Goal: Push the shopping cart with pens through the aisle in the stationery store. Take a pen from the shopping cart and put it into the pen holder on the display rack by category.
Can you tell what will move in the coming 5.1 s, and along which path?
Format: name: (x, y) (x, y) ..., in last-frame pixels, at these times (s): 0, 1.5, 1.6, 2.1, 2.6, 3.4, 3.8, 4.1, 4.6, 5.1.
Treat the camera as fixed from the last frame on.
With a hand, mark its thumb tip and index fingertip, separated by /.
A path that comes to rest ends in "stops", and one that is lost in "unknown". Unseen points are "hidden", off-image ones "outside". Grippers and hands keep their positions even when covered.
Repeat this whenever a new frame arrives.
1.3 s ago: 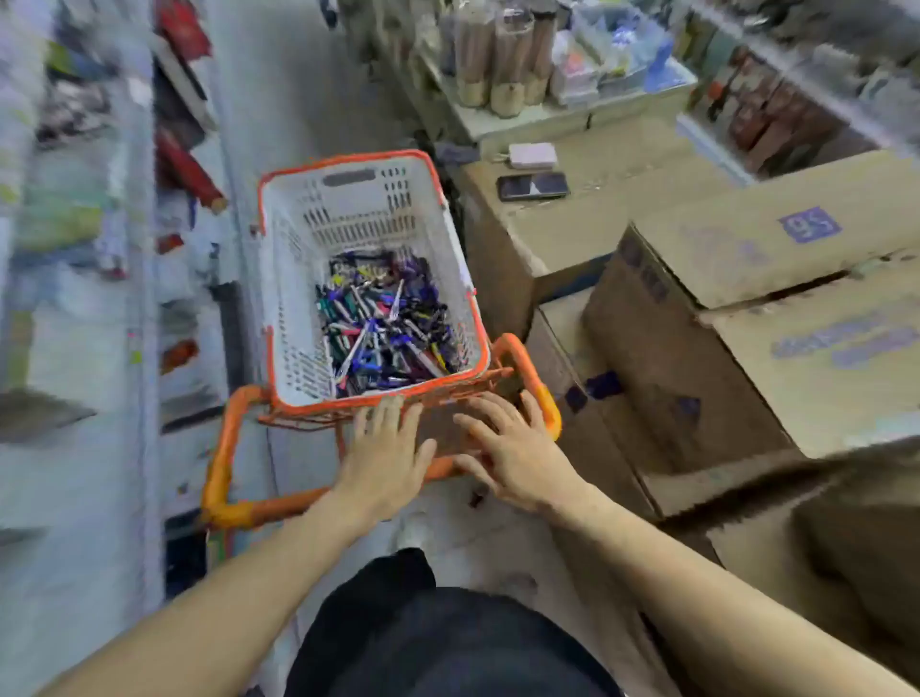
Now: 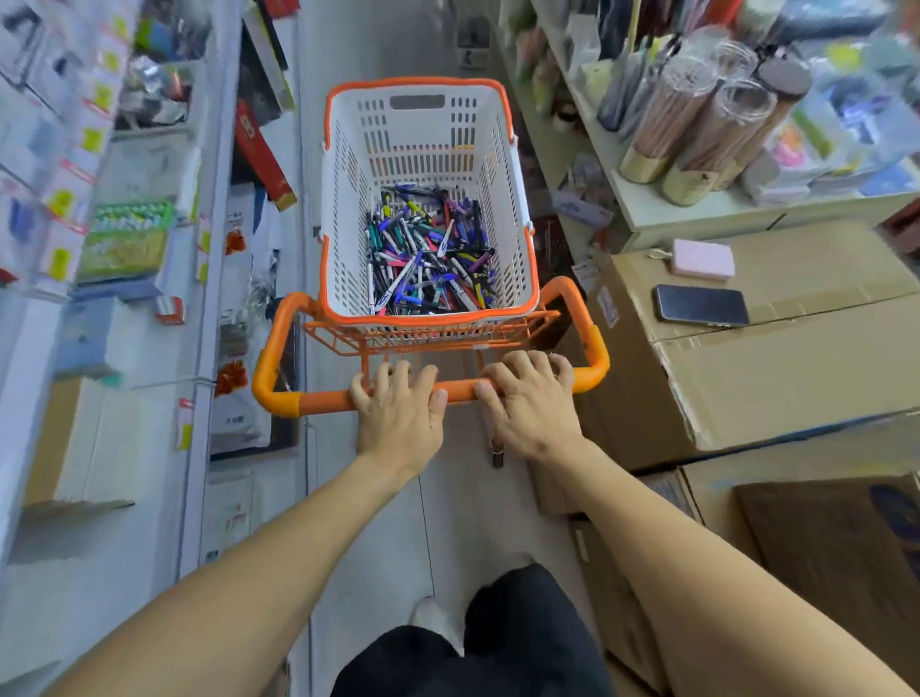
orange shopping cart with white basket: (428, 251) outside outside outside outside outside outside outside outside outside
left hand: (435, 389)/(426, 382) (369, 1)/(370, 13) outside outside outside outside outside outside outside outside
right hand: (482, 382)/(492, 382) (393, 0)/(409, 18) outside/(408, 5) outside outside outside outside outside outside outside

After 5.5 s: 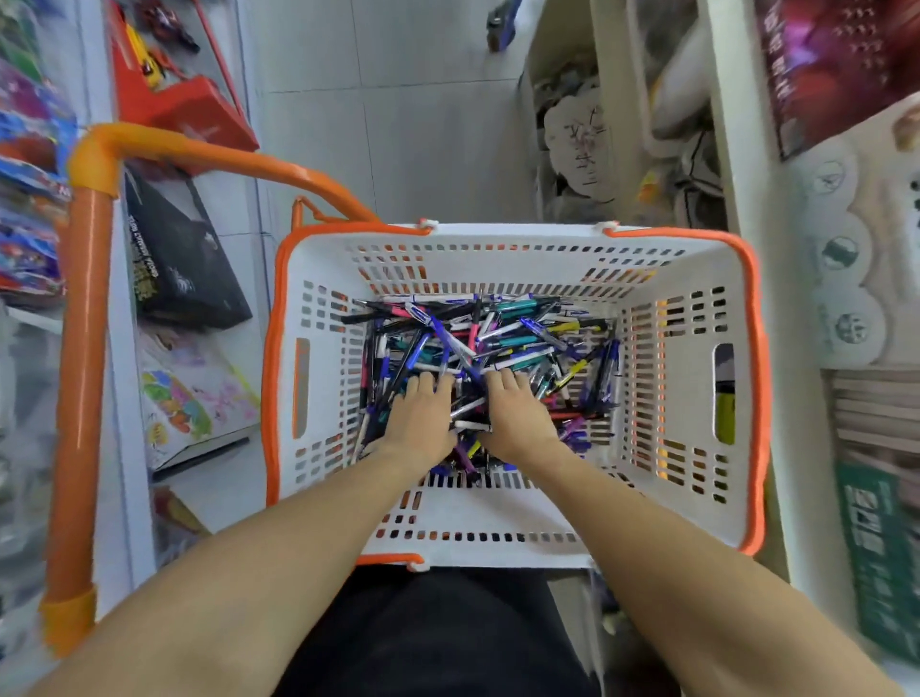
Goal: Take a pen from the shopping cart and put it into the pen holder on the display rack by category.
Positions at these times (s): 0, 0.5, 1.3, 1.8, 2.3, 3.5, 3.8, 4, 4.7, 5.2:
bunch of assorted pens: hidden (442, 424) (449, 461) (473, 392) (442, 431) (485, 426) (487, 438) (515, 455) (820, 523) outside
red pen: hidden hidden hidden hidden hidden (497, 403) (507, 410) (533, 431) (831, 508) (917, 589)
white pen with blue clip: hidden hidden hidden hidden hidden (484, 389) (497, 401) (518, 424) (819, 501) (909, 567)
left hand: (456, 432)/(446, 379) (442, 436)/(432, 414) (495, 430)/(499, 422) (503, 411)/(511, 357) (450, 419)/(469, 412) (526, 435)/(533, 452) (526, 455)/(528, 478) (550, 481)/(562, 480) (847, 513)/(834, 572) outside
right hand: (480, 435)/(489, 381) (482, 451)/(498, 449) (472, 352)/(522, 317) (545, 299)/(564, 275) (462, 413)/(481, 359) (536, 399)/(538, 358) (543, 402)/(547, 374) (577, 422)/(583, 400) outside outside

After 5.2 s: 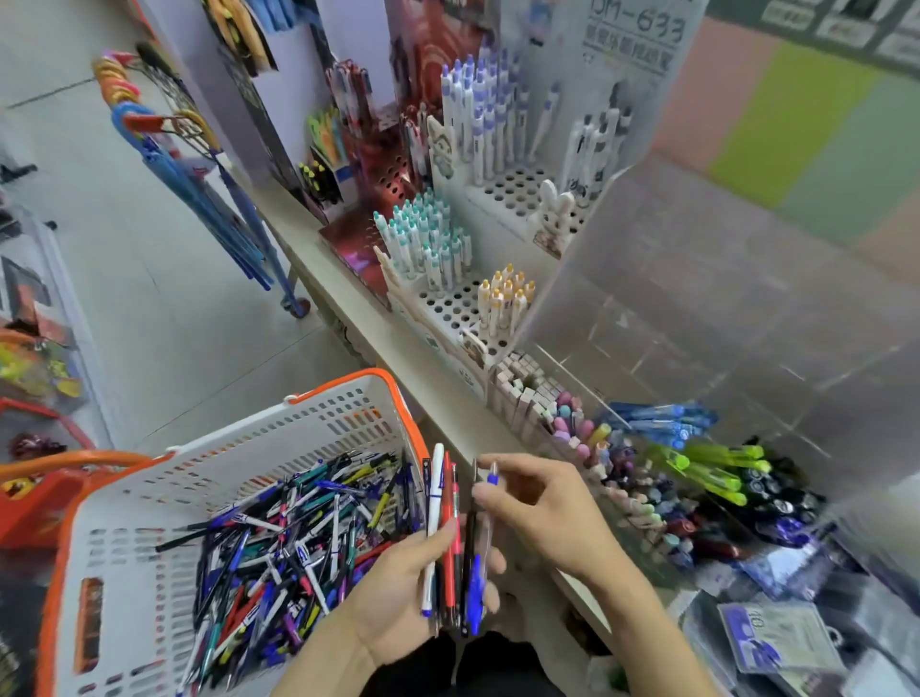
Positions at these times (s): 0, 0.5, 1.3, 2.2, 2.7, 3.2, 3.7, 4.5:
bunch of assorted pens: (451, 543) (458, 520) (437, 498) (448, 517) (452, 527) (448, 521) (454, 497) (451, 563)
red pen: (450, 539) (472, 493) hidden (478, 487) (484, 523) (476, 483) (471, 456) hidden
white pen with blue clip: (433, 527) (449, 506) (432, 489) (440, 495) (452, 499) (436, 499) (442, 514) (454, 543)
left hand: (476, 525)/(503, 535) (484, 529)/(513, 536) (471, 485)/(482, 502) (477, 515)/(488, 540) (480, 524)/(490, 529) (469, 501)/(477, 517) (468, 479)/(500, 487) (489, 572)/(483, 582)
right hand: (471, 489)/(472, 464) (497, 436)/(502, 415) (475, 477)/(474, 473) (497, 427)/(497, 427) (497, 488)/(529, 475) (573, 392)/(601, 400) (435, 536)/(466, 552) (482, 476)/(478, 474)

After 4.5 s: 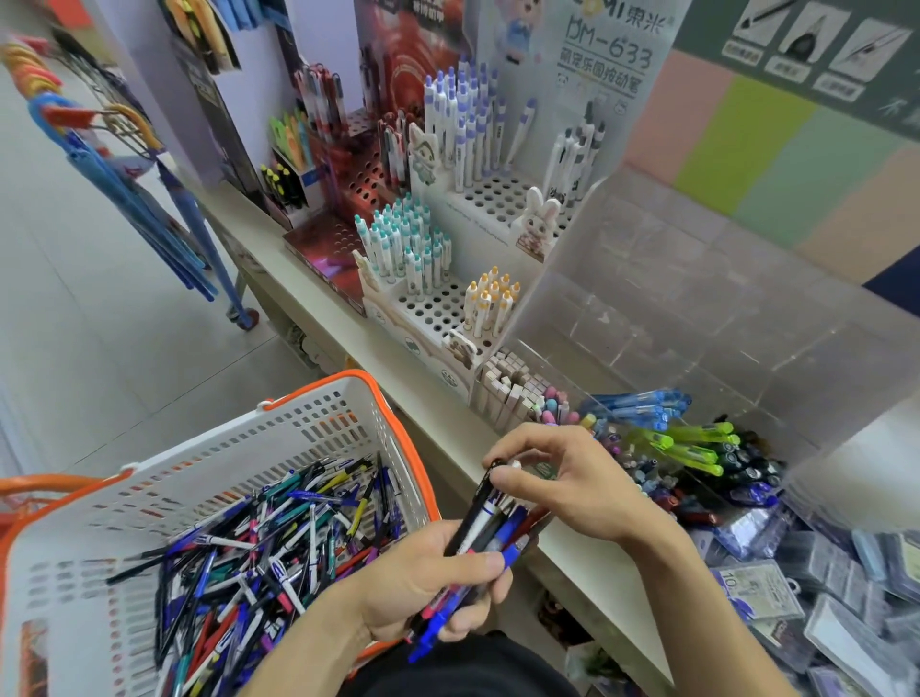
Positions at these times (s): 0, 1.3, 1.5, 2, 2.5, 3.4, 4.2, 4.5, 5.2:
bunch of assorted pens: (471, 553) (446, 553) (438, 554) (429, 540) (420, 498) (586, 432) (672, 403) (677, 405) (609, 376)
clear pen with blue cap: hidden hidden hidden (462, 536) (457, 498) (790, 346) (723, 351) stops
black pen: hidden hidden hidden hidden hidden hidden (717, 394) (729, 399) (700, 324)
red pen: hidden hidden hidden hidden hidden hidden (701, 368) (709, 370) (630, 352)
clear pen with blue grip: hidden hidden hidden (428, 561) (412, 517) (577, 445) (662, 408) (664, 409) (602, 390)
pink and black pen: hidden (429, 576) (425, 558) hidden hidden hidden hidden hidden (598, 366)
white pen with blue clip: (471, 535) (431, 534) (417, 542) (409, 535) (403, 489) (573, 417) (659, 379) (661, 380) (590, 369)
left hand: (509, 558)/(504, 569) (482, 544)/(486, 534) (470, 564)/(480, 531) (456, 545)/(460, 534) (457, 487)/(467, 515) (620, 422)/(628, 447) (729, 396)/(701, 400) (730, 398)/(712, 401) (639, 375)/(637, 399)
right hand: (493, 467)/(489, 466) (448, 486)/(454, 421) (444, 489)/(429, 454) (430, 496)/(437, 482) (492, 460)/(484, 435) (835, 339)/(899, 314) (714, 384)/(727, 363) (727, 383)/(759, 347) (704, 325)/(727, 291)

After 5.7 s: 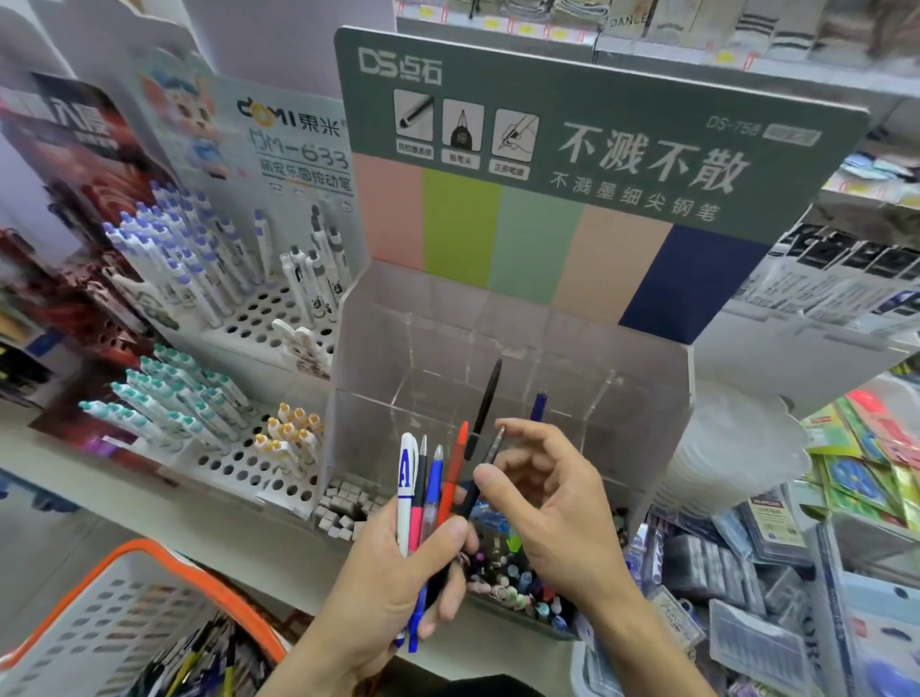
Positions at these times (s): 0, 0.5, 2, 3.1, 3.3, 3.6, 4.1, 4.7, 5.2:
bunch of assorted pens: (427, 525) (406, 521) (322, 557) (403, 544) (405, 539) (419, 543) (421, 543) (434, 552) hidden
black pen: (471, 496) (527, 388) hidden (467, 401) stops
red pen: (451, 481) (428, 485) (389, 404) (359, 446) stops
clear pen with blue grip: (425, 543) (411, 537) (332, 548) (437, 534) (554, 416) (545, 430) (536, 425) stops
pink and black pen: (417, 510) (400, 514) (323, 548) (414, 518) (411, 530) (428, 532) (434, 534) (456, 539) (599, 404)
white pen with blue clip: (404, 517) (389, 528) (317, 564) (394, 535) (397, 538) (410, 545) (410, 547) (425, 546) (401, 549)
left hand: (476, 523)/(472, 532) (439, 499)/(453, 491) (332, 518)/(363, 513) (425, 519)/(448, 541) (429, 517)/(456, 530) (434, 525)/(458, 519) (443, 531)/(460, 520) (459, 525)/(486, 536) (413, 516)/(448, 524)
right hand: (481, 468)/(496, 424) (539, 383)/(575, 339) (397, 400)/(409, 350) (461, 479)/(459, 454) (572, 403)/(603, 376) (551, 415)/(567, 392) (537, 402)/(545, 404) (473, 505)/(485, 461) (614, 400)/(666, 371)

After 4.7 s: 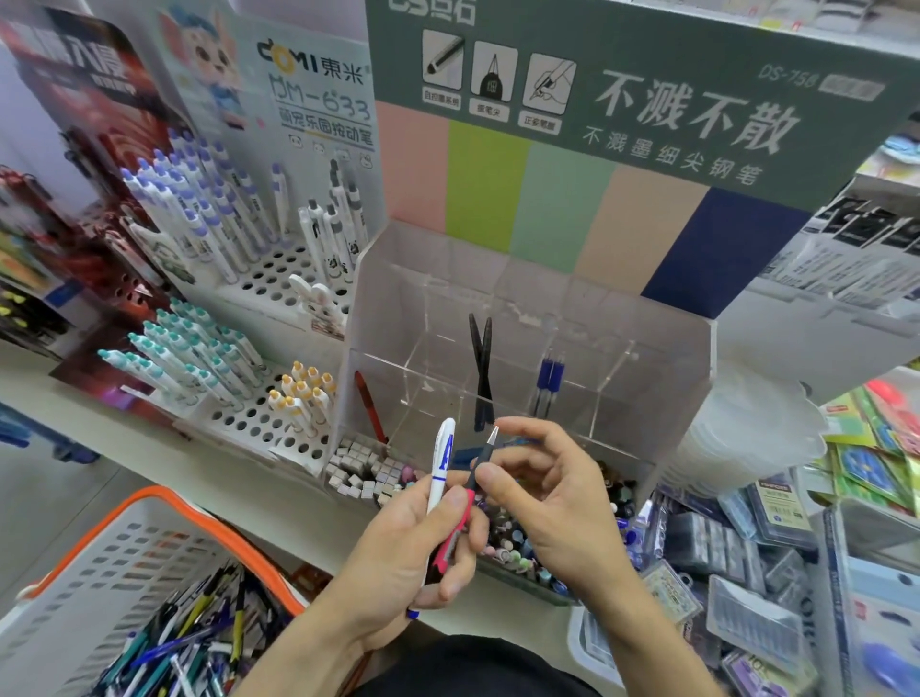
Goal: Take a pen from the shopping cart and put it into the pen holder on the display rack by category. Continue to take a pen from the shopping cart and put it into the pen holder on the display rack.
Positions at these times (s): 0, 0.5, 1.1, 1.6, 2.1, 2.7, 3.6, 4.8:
pink and black pen: (464, 500) (616, 373) (702, 335) (687, 345) (687, 345) (687, 345) hidden hidden
white pen with blue clip: (433, 506) (409, 507) (462, 473) (489, 455) (543, 424) (451, 349) (440, 380) hidden
small bunch of mixed pens: hidden hidden hidden hidden hidden hidden outside (189, 675)
left hand: (469, 485)/(494, 498) (424, 475)/(458, 485) (462, 463)/(503, 463) (497, 473)/(525, 448) (507, 460)/(513, 465) (418, 479)/(429, 480) outside (214, 688)/(160, 687)
right hand: (483, 468)/(497, 426) (633, 368)/(689, 340) (734, 315)/(788, 295) (641, 372)/(661, 350) (570, 404)/(597, 370) (451, 339)/(458, 301) outside/(193, 685) (201, 683)/(183, 621)

